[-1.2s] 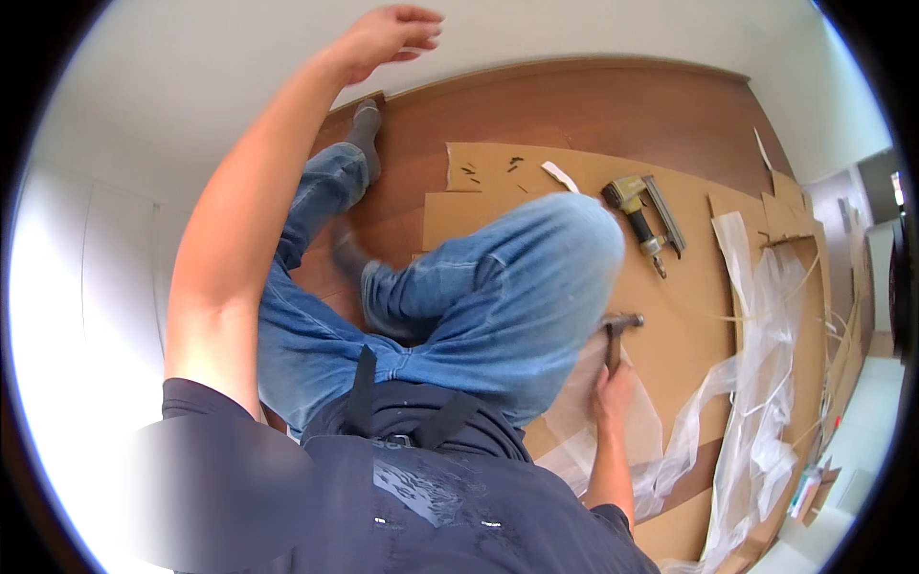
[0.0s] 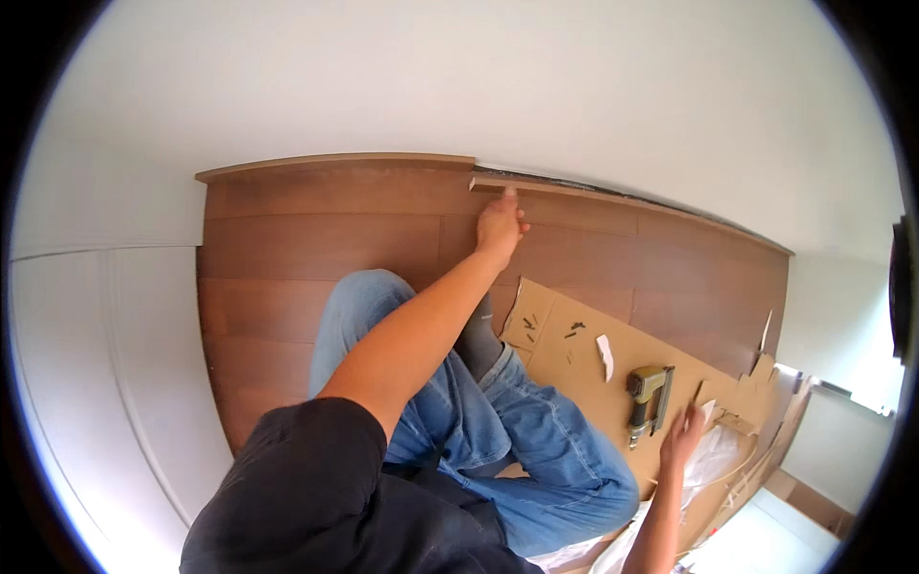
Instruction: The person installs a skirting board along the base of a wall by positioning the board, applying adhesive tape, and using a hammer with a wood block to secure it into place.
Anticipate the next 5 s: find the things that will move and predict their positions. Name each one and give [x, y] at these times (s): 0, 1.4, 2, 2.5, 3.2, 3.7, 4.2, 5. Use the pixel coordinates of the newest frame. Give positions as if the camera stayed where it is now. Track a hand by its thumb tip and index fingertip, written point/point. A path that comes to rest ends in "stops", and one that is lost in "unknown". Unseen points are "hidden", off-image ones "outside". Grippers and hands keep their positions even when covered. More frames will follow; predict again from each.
long wooden skirting board: [646, 204] [639, 193] [637, 196] [648, 197] [641, 194] [637, 189] [631, 190] [638, 192]
left hand: [512, 188]/[516, 208] [508, 160]/[513, 181] [505, 160]/[511, 181] [501, 158]/[508, 178] [501, 158]/[504, 174] [500, 156]/[505, 172] [504, 161]/[508, 174] [501, 170]/[492, 183]
right hand: [676, 411]/[685, 401] [621, 195]/[621, 184] [643, 201]/[650, 193] [678, 200]/[680, 202] [660, 193]/[665, 197] [621, 185]/[648, 191] [555, 174]/[563, 189] [544, 172]/[559, 191]

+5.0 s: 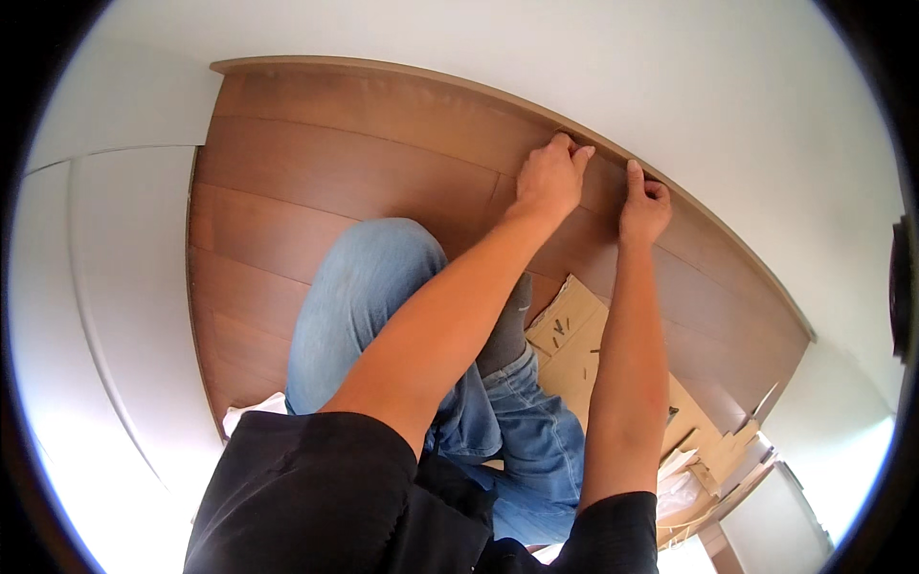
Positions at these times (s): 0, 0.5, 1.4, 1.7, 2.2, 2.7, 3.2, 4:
long wooden skirting board: [714, 220] [708, 209] [700, 209] [704, 211] [701, 207] [711, 215] [699, 210] [680, 176]
left hand: [583, 141]/[565, 152] [553, 125]/[513, 133] [558, 129]/[521, 135] [561, 129]/[520, 133] [558, 131]/[520, 131] [541, 120]/[513, 122] [584, 130]/[574, 157] [548, 100]/[541, 118]
right hand: [628, 160]/[634, 186] [622, 155]/[632, 182] [568, 129]/[576, 149] [584, 136]/[592, 160] [597, 133]/[598, 154] [603, 135]/[604, 155] [609, 144]/[607, 161] [587, 525]/[590, 525]

